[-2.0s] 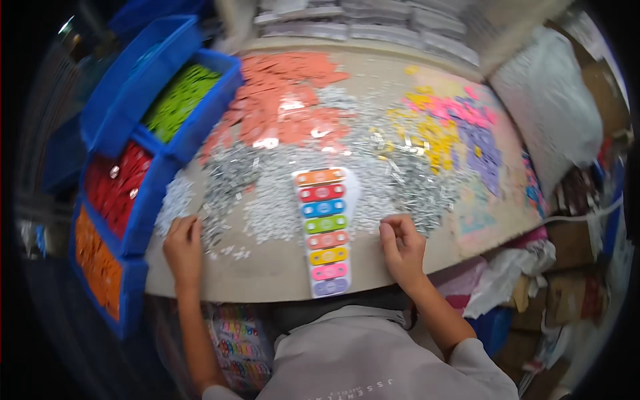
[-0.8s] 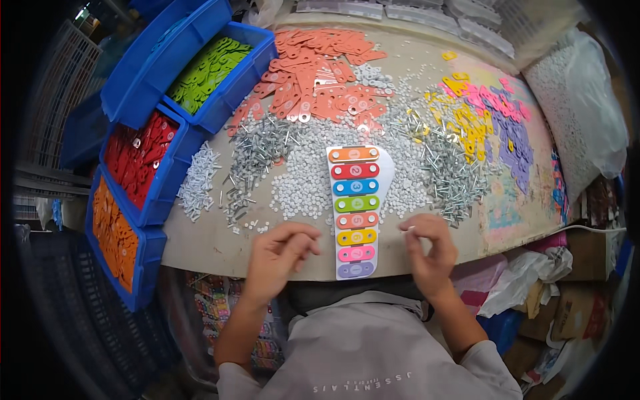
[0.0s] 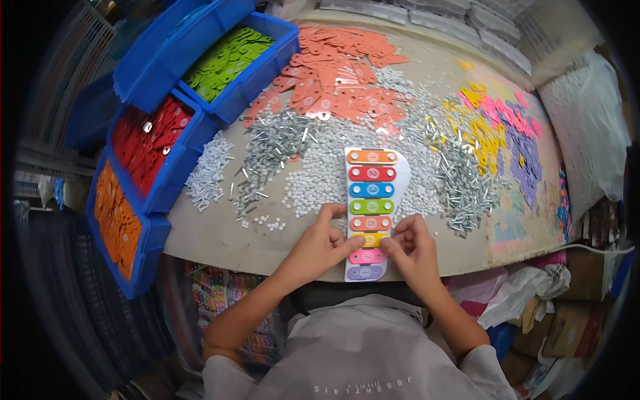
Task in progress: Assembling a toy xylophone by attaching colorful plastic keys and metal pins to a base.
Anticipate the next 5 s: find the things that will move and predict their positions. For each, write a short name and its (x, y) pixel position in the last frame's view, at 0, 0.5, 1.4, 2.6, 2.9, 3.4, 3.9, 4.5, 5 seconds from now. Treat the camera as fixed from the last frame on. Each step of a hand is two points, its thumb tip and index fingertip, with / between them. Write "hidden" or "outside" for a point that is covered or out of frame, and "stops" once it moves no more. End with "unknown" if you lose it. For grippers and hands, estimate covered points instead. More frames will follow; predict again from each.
left hand: (362, 241)/(343, 212) (369, 238)/(356, 210) (215, 191)/(209, 188) (338, 262)/(342, 255) (346, 261)/(349, 257) (358, 259)/(352, 241) (368, 256)/(362, 235) (279, 209)/(279, 201) (216, 194)/(213, 192)
right hand: (383, 243)/(395, 235) (383, 241)/(382, 234) (414, 231)/(414, 225) (460, 225)/(464, 226) (387, 258)/(392, 257) (381, 261)/(388, 259) (381, 257)/(381, 260) (402, 241)/(401, 245) (478, 206)/(479, 206)

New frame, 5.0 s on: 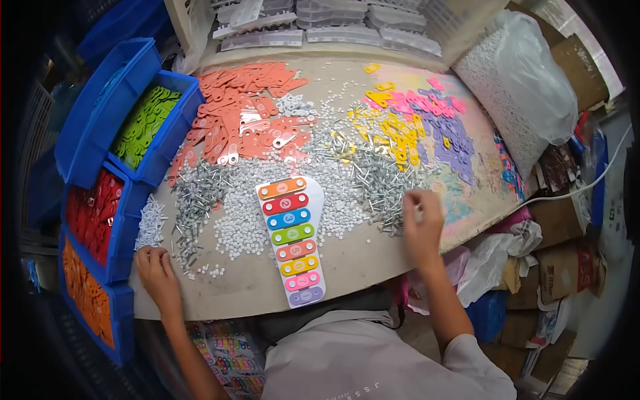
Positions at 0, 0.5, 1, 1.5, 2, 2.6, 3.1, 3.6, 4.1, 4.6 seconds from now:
toy xylophone with colorful keys: (294, 238) (294, 238) (294, 238) (294, 239) (301, 231) (211, 313) (244, 364) (242, 357) stops
left hand: (161, 254)/(158, 253) (254, 290)/(250, 287) (299, 305)/(299, 298) (310, 298)/(288, 269) (317, 286)/(301, 276) (249, 332)/(199, 320) (241, 353)/(239, 370) (242, 346)/(230, 364) (276, 374)/(252, 367) (282, 368)/(271, 367)
right hand: (406, 201)/(407, 201) (423, 184)/(425, 185) (330, 292)/(332, 294) (332, 289)/(334, 280) (327, 283)/(324, 269) (283, 348)/(275, 341) (281, 273)/(285, 273) (282, 279)/(285, 278) (285, 272)/(290, 272) (280, 280)/(285, 279)

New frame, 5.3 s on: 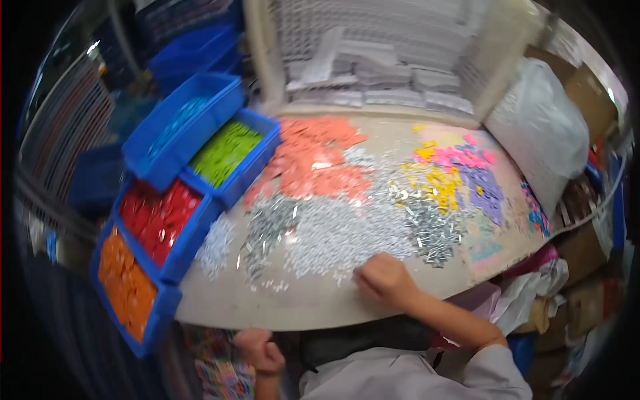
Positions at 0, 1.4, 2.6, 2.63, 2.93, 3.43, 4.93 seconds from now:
bare white plastic xylophone base: hidden (462, 80) (361, 259) stops
left hand: (269, 342)/(268, 334) (326, 300)/(323, 294) (368, 285)/(347, 263) (371, 287)/(353, 265) (289, 262)/(287, 256) (260, 266)/(260, 261) (340, 244)/(337, 238)
right hand: (358, 275)/(362, 272) (452, 112)/(451, 101) (409, 239)/(410, 236) (411, 239)/(412, 236) (412, 239)/(415, 237) (365, 226)/(365, 219) (408, 236)/(408, 232)

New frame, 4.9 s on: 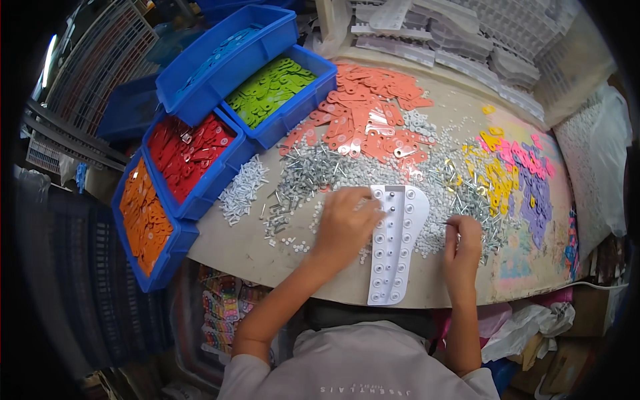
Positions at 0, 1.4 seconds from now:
left hand: (379, 215)/(377, 208) (125, 113)/(135, 112)
right hand: (452, 227)/(453, 223) (425, 251)/(426, 248)

